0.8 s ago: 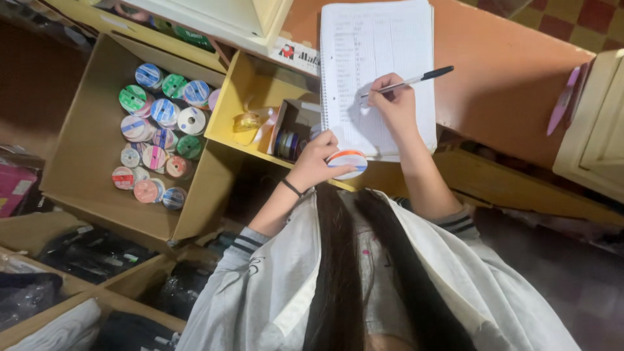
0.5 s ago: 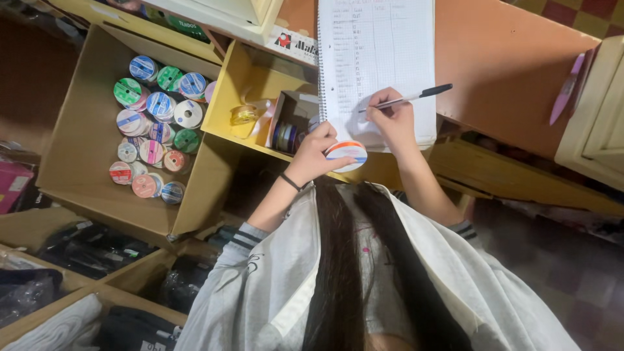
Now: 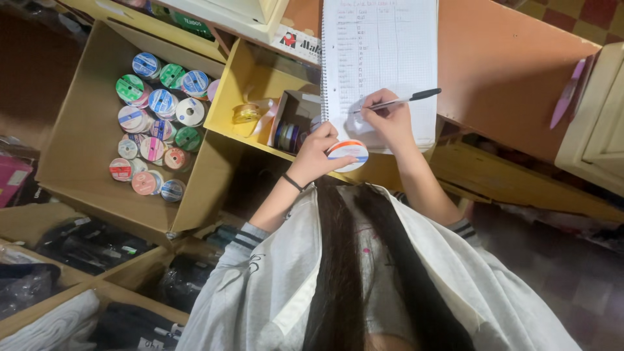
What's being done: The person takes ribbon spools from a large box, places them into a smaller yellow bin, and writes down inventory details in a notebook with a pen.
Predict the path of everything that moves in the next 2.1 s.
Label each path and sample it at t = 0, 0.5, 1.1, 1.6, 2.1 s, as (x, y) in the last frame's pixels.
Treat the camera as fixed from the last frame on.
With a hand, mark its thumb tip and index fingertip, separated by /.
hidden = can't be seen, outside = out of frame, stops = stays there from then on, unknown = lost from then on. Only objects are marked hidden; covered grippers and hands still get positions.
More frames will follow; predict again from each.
ballpoint pen with black cap: (396, 101) (389, 82) (389, 61) (392, 36) (398, 29)
right hand: (362, 112)/(365, 108) (356, 96)/(358, 92) (356, 74)/(357, 70) (358, 50)/(359, 45) (362, 40)/(364, 37)

